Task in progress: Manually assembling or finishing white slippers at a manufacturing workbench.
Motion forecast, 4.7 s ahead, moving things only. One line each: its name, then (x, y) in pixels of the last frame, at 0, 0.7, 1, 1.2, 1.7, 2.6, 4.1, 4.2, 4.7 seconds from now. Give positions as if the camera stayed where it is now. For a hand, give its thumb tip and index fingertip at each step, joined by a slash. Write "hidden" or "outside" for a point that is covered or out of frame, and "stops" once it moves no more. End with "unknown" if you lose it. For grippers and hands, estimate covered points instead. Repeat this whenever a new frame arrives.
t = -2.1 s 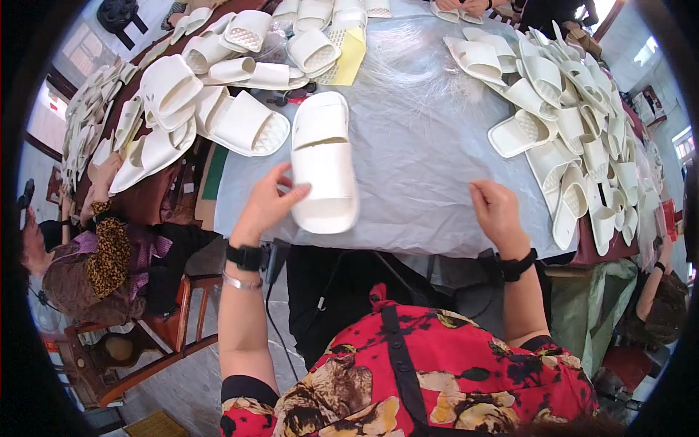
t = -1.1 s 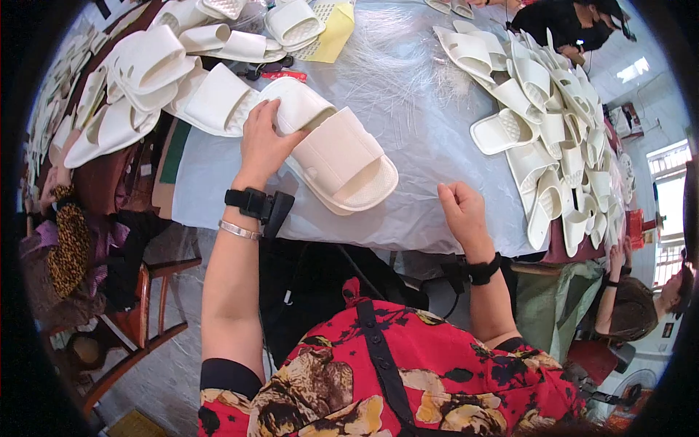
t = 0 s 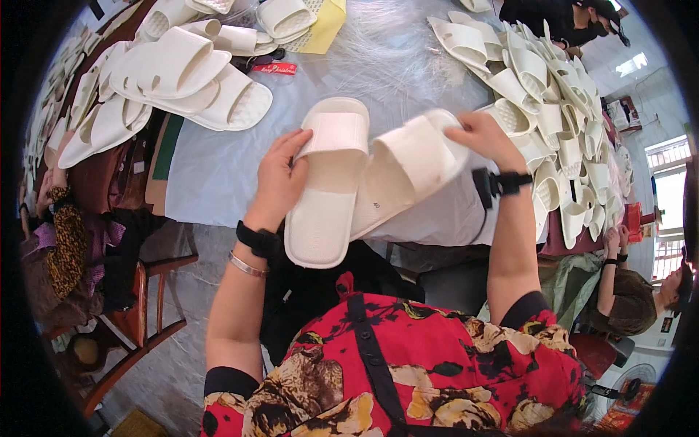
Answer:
white slipper: (329, 180) (327, 149) (332, 177) (335, 178) (339, 177) (339, 183) (337, 169) (336, 169) (354, 182)
white slipper with size sticker: (402, 173) (387, 159) (401, 172) (404, 160) stops
thin clear plastic tie: hidden hidden hidden hidden (373, 186) (356, 166) hidden hidden (332, 167)
left hand: (297, 159)/(307, 132) (299, 139)/(309, 113) (310, 183)/(317, 155) (313, 186)/(311, 157) (311, 128)/(315, 113) (317, 130)/(316, 133) (295, 135)/(291, 119) (294, 135)/(291, 123) (296, 94)/(291, 105)
right hand: (450, 131)/(457, 131) (417, 166)/(424, 154) (425, 162)/(424, 145) (443, 163)/(447, 152) (414, 199)/(420, 199) (362, 182)/(370, 186) (345, 170)/(357, 175) (344, 171)/(356, 175) (387, 230)/(370, 213)

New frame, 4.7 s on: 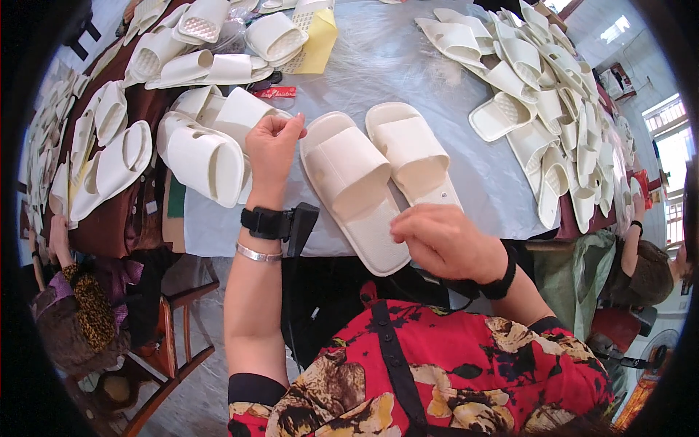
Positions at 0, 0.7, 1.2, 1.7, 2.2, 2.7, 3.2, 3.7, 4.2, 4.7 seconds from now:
thin clear plastic tie: (349, 186) (414, 155) hidden hidden hidden (391, 151) (362, 138) (363, 148) (363, 161) (365, 161)
left hand: (301, 116)/(297, 128) (378, 108)/(367, 114) (403, 126)/(399, 131) (399, 135)/(405, 139) (396, 131)/(402, 138) (359, 104)/(363, 115) (358, 124)/(364, 130) (352, 148)/(354, 144) (357, 167)/(353, 163) (357, 167)/(353, 164)
right hand: (412, 241)/(394, 227) (442, 194)/(448, 203) (412, 179)/(418, 181) (393, 176)/(392, 143) (388, 168)/(383, 138) (427, 190)/(426, 179) (370, 159)/(366, 146) (375, 161)/(372, 156) stops

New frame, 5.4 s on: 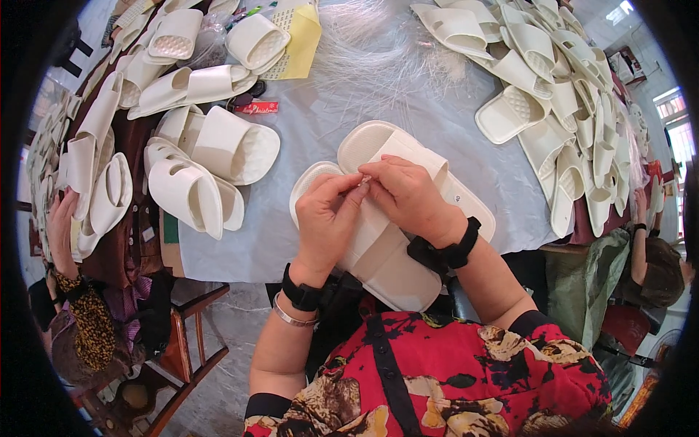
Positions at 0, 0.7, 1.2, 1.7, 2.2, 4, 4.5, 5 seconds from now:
left hand: (363, 189)/(363, 178) (355, 179)/(356, 174) (356, 184)/(354, 178) (356, 189)/(353, 188) (358, 194)/(355, 192) (359, 199)/(356, 199) (359, 194)/(356, 199) (358, 194)/(355, 194)
right hand: (370, 184)/(363, 170) (366, 182)/(359, 166) (368, 185)/(363, 174) (369, 182)/(370, 175) (369, 182)/(375, 180) (374, 192)/(373, 187) stops

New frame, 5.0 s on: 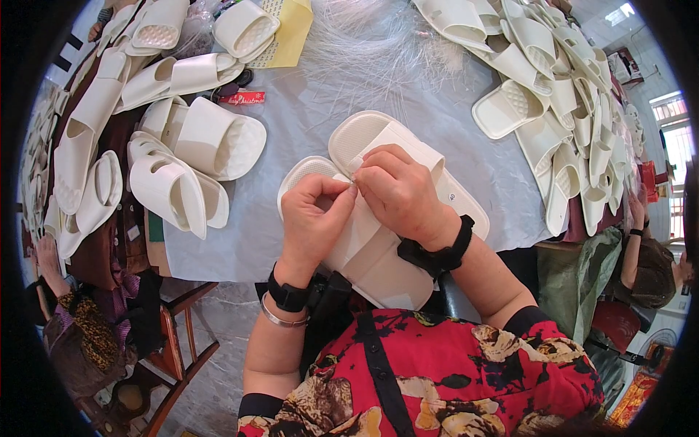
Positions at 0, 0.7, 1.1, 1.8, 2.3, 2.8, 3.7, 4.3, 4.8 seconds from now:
thin clear plastic tie: (354, 181) (348, 175) (352, 177) (352, 179) (354, 180) (353, 180) (346, 174) (341, 176) hidden
left hand: (351, 189)/(347, 189) (344, 180)/(344, 175) (348, 184)/(347, 174) (345, 185)/(344, 181) (348, 186)/(347, 181) (346, 187)/(346, 181) (342, 184)/(339, 173) (342, 184)/(332, 183) (342, 181)/(330, 173)

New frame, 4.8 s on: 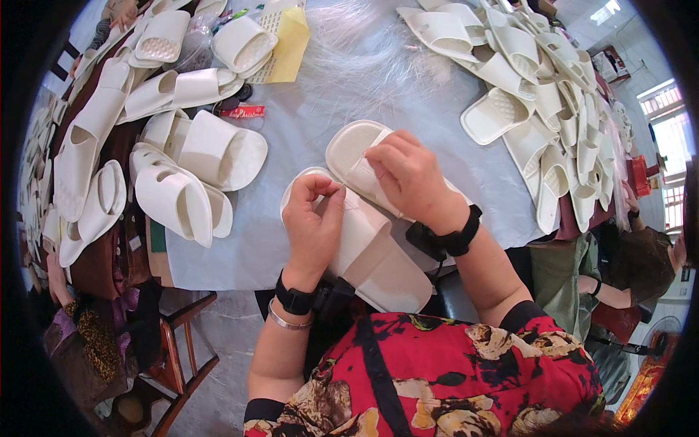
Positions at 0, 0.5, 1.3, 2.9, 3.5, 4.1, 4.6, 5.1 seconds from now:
white slipper: (362, 243) (362, 243) (512, 119) hidden hidden hidden hidden hidden
white slipper with size sticker: (400, 178) (403, 187) (553, 79) hidden hidden hidden hidden hidden
white slipper with size sticker: (175, 201) (175, 201) (175, 201) (175, 201) (212, 275) (299, 324) (232, 242) (289, 243)
white slipper: (161, 172) (161, 172) (161, 172) (161, 172) (188, 204) (360, 306) (386, 218) (366, 242)
left hand: (340, 189)/(329, 183) (332, 183)/(322, 176) (274, 199)/(265, 194) (204, 234)/(219, 223) (230, 313)/(216, 291) (235, 312)/(243, 295) (187, 284)/(188, 270) (286, 301)/(268, 280)
right hand: (373, 166)/(371, 163) (399, 231)/(416, 214) (538, 116)/(542, 111) (380, 243)/(397, 237) (399, 233)/(407, 225) (390, 267)/(395, 263) (445, 201)/(448, 204) (405, 262)/(406, 224)

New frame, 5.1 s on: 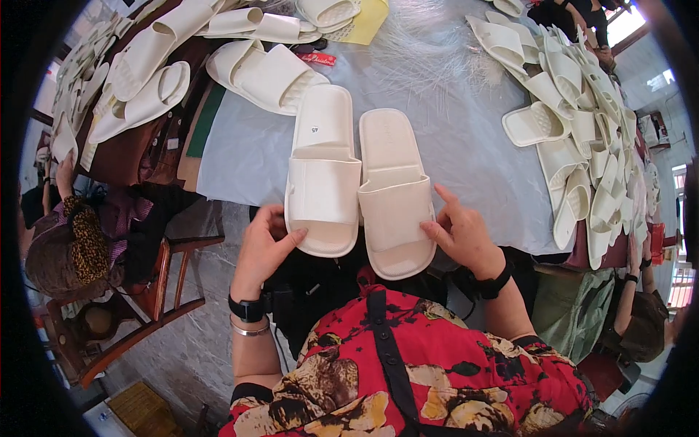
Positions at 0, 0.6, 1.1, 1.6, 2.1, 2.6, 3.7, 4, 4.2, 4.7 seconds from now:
white slipper with size sticker: (324, 173) (313, 202) (322, 231) (358, 194) (383, 175) (430, 171) stops
white slipper: (394, 191) (381, 184) (376, 189) (313, 128) (311, 144) (355, 154) (355, 154) (352, 159) (361, 168) (360, 176)
left hand: (300, 233)/(289, 209) (339, 204)/(345, 165) (360, 220)/(370, 214) (288, 147)/(324, 130) (342, 132)/(364, 130) (373, 150)/(387, 147) (339, 98)/(340, 94) (371, 99)/(360, 97) (372, 109)/(354, 109) (369, 114)/(358, 120)
right hand: (424, 225)/(434, 192) (423, 225)/(435, 186) (428, 199)/(426, 178) (422, 152)/(414, 145) (452, 183)/(454, 181) (437, 229)/(444, 226) (415, 210)/(421, 212) (394, 193)/(406, 198) (395, 184)/(404, 189) (383, 172)/(392, 175)

